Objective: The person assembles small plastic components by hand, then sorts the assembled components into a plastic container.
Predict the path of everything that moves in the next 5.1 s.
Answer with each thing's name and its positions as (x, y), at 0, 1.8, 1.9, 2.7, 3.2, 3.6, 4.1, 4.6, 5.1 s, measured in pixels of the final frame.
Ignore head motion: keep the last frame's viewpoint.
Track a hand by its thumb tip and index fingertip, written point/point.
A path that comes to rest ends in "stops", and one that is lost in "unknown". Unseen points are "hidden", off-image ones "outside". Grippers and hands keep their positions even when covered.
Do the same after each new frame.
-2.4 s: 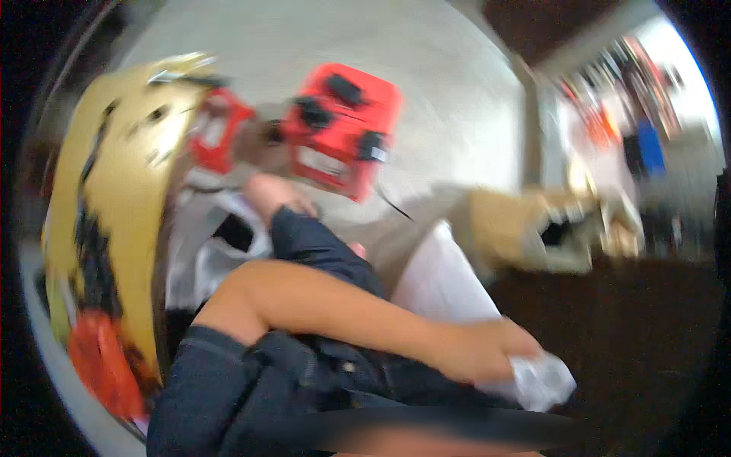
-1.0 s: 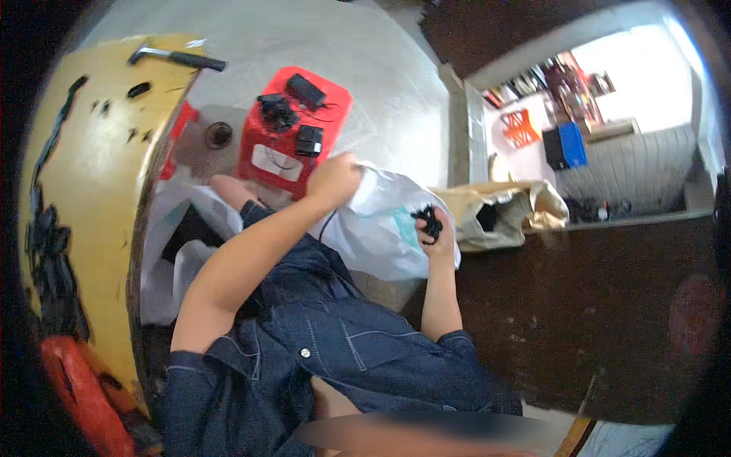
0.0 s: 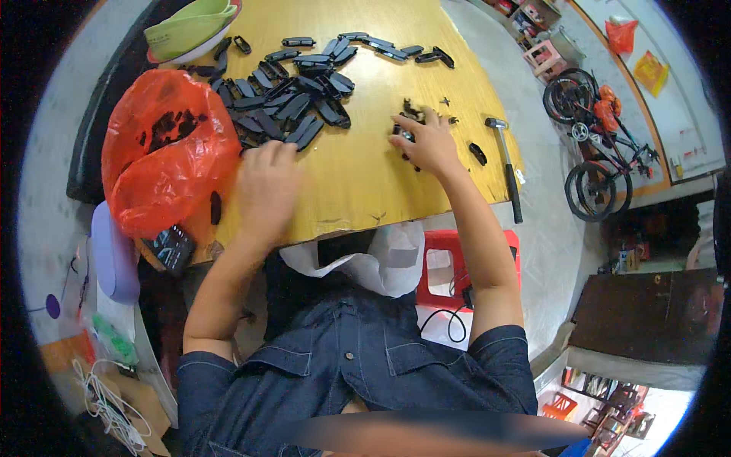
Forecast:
oblong black plastic housing: hidden (347, 175) (331, 199) (321, 201) (329, 212) stops
left hand: (297, 168)/(292, 153) (342, 188)/(350, 155) (322, 205)/(326, 162) (322, 209)/(324, 171) (318, 198)/(318, 168) (311, 142)/(308, 135) (323, 156)/(330, 121) (319, 183)/(324, 157) (319, 190)/(325, 146)
right hand: (395, 138)/(398, 117) (385, 186)/(387, 182) (370, 192)/(372, 187) (350, 209)/(340, 199) (389, 172)/(394, 170) (390, 170)/(394, 161) (382, 183)/(381, 176) (368, 182)/(369, 176) (340, 185)/(334, 180)

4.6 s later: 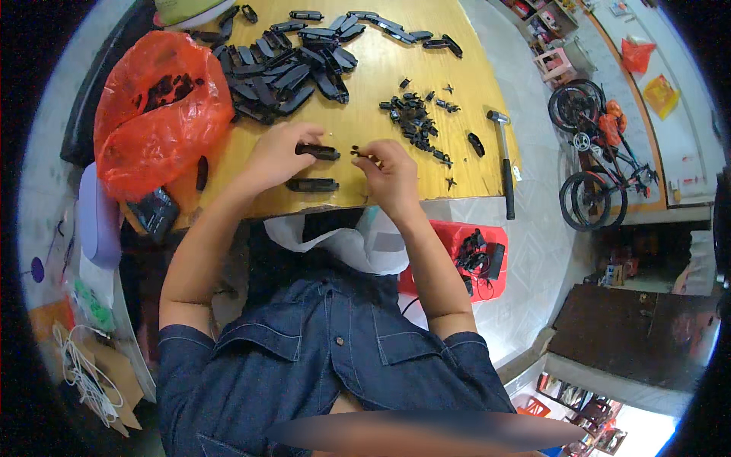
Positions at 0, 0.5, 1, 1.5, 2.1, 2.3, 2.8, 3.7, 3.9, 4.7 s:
oblong black plastic housing: (318, 151) (306, 154) (314, 155) (308, 154) (293, 180) stops
oblong black plastic housing: hidden hidden hidden hidden hidden hidden (301, 149) (287, 169) stops
left hand: (313, 157)/(320, 131) (312, 165)/(322, 120) (314, 166)/(322, 122) (314, 168)/(322, 123) (307, 118)/(312, 102) (306, 97)/(304, 88) (296, 157)/(296, 139) (269, 152)/(281, 138) (258, 106)/(272, 85) (308, 137)/(309, 127)
right hand: (362, 161)/(364, 154) (333, 161)/(328, 155) (338, 154)/(338, 148) (323, 157)/(327, 150) (387, 106)/(386, 100) (363, 123)/(363, 116) (336, 153)/(332, 146) (398, 119)/(402, 117) (391, 121)/(390, 111) (349, 146)/(349, 140)

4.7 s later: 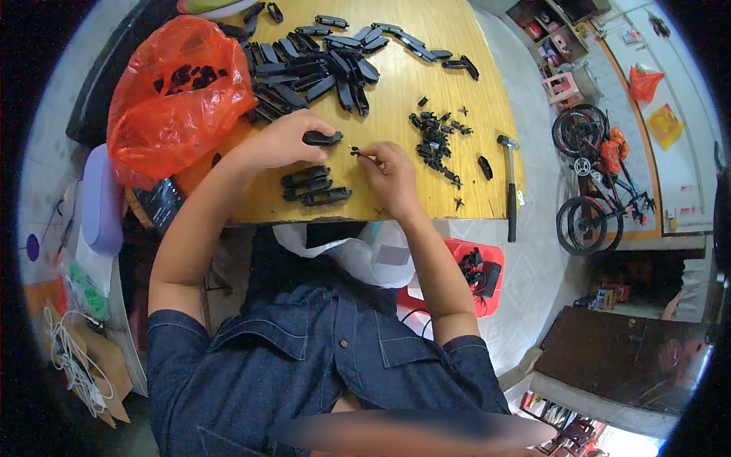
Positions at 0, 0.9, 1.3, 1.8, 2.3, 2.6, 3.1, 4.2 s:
oblong black plastic housing: (322, 138) (306, 147) (309, 145) (307, 162) stops
oblong black plastic housing: hidden hidden hidden (276, 116) (303, 133) (305, 139) (298, 140) (301, 154)
left hand: (328, 145)/(329, 135) (307, 156)/(311, 141) (308, 157)/(311, 141) (266, 119)/(271, 113) (298, 139)/(306, 96) (297, 149)/(306, 100) (299, 152)/(305, 102) (286, 113)/(295, 97)
right hand: (366, 158)/(367, 152) (335, 158)/(328, 148) (338, 156)/(333, 148) (415, 135)/(416, 130) (404, 120)/(409, 117) (323, 140)/(322, 132) (321, 146)/(315, 142) (413, 100)/(412, 95)

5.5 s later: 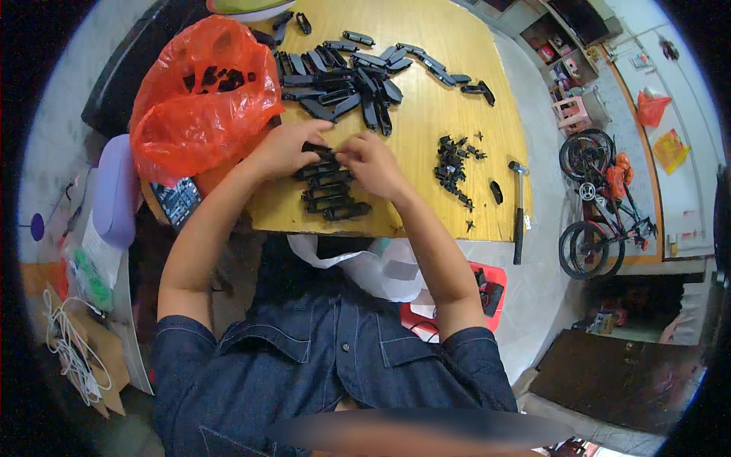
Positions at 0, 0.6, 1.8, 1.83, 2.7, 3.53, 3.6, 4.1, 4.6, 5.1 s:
oblong black plastic housing: (346, 211) (333, 217) (316, 218) stops
oblong black plastic housing: (319, 151) (352, 163) (325, 158) stops
oblong black plastic housing: hidden hidden (333, 143) (333, 142) (312, 133) (332, 142) stops
oblong black plastic housing: hidden hidden (347, 105) (347, 105) (347, 105) (347, 105) (347, 103) (337, 122) (334, 127) (333, 129)
left hand: (312, 160)/(327, 126) (341, 193)/(336, 141) (311, 134)/(324, 125) (309, 132)/(325, 121) (313, 146)/(327, 119) (332, 118)/(316, 98) (344, 115)/(335, 95) (326, 111)/(332, 110) (321, 115)/(327, 115) (321, 122)/(328, 121)
right hand: (342, 156)/(339, 146) (392, 163)/(386, 143) (453, 159)/(448, 153) (454, 158)/(449, 153) (340, 144)/(336, 138) (370, 135)/(369, 121) (390, 137)/(389, 127) (453, 166)/(454, 162) (396, 162)/(394, 152) (352, 133)/(348, 124)

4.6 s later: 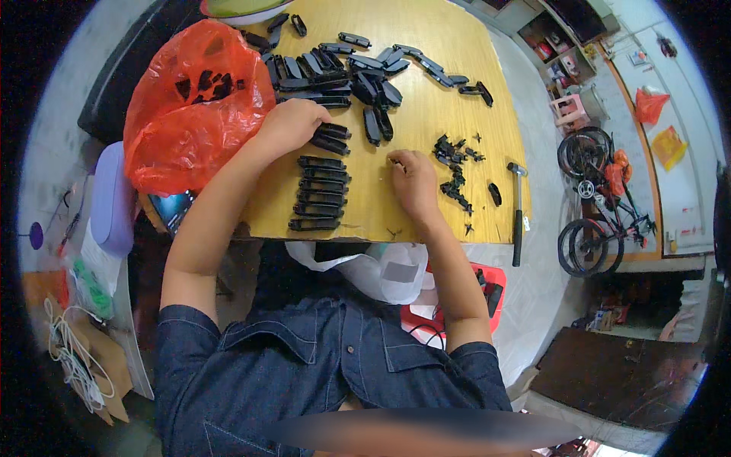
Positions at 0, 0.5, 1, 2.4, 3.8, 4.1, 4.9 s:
oblong black plastic housing: (314, 224) (314, 224) (314, 224) (315, 223) (269, 214) stops
oblong black plastic housing: (331, 130) (330, 133) (327, 131) hidden (283, 136) stops
oblong black plastic housing: hidden hidden hidden (241, 145) (370, 197) (368, 203) (360, 207)
left hand: (318, 119)/(324, 118) (318, 126)/(325, 124) (318, 125)/(326, 124) (246, 158)/(239, 133) (370, 206)/(383, 187) (356, 212)/(370, 176) (356, 214)/(365, 174)
right hand: (394, 166)/(392, 155) (349, 136)/(345, 127) (347, 140)/(340, 132) (299, 176)/(320, 126) (447, 188)/(447, 181) (438, 180)/(436, 172) (378, 215)/(380, 207)

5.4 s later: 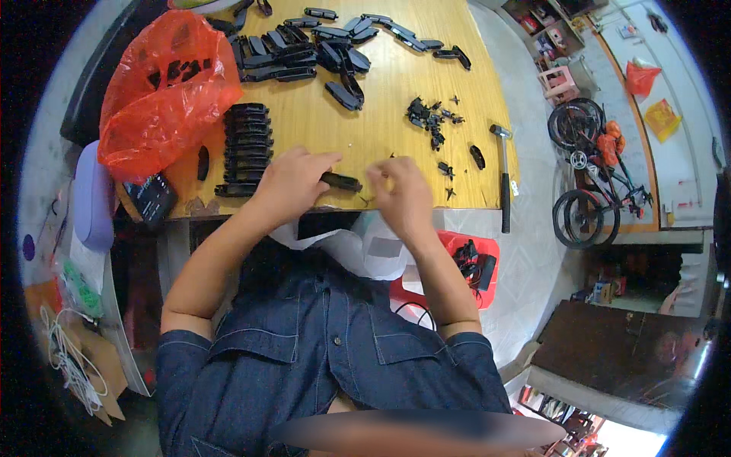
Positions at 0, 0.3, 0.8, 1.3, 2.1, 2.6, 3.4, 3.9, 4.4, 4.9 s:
oblong black plastic housing: (339, 182) (335, 181) (335, 181) (335, 181) (335, 181) (335, 181) (335, 181) (336, 178) (312, 180) (312, 180)
oblong black plastic housing: (342, 95) (346, 96) (344, 155) (342, 156) (333, 151) (332, 148) (333, 145) (336, 167) (314, 167) (314, 167)
oblong black plastic housing: hidden hidden hidden hidden hidden hidden hidden hidden (295, 65) (319, 143)
left hand: (322, 186)/(336, 150) (334, 107)/(345, 92) (341, 149)/(340, 141) (359, 139)/(362, 128) (325, 155)/(331, 144) (323, 155)/(329, 145) (326, 157)/(329, 148) (332, 189)/(339, 158) (296, 78)/(295, 68) (307, 149)/(335, 109)
right hand: (364, 177)/(372, 173) (384, 163)/(402, 162) (384, 164)/(395, 157) (405, 154)/(416, 146) (352, 159)/(347, 153) (348, 161)/(348, 152) (341, 151)/(350, 148) (436, 135)/(440, 140) (390, 144)/(395, 139) (355, 150)/(354, 142)

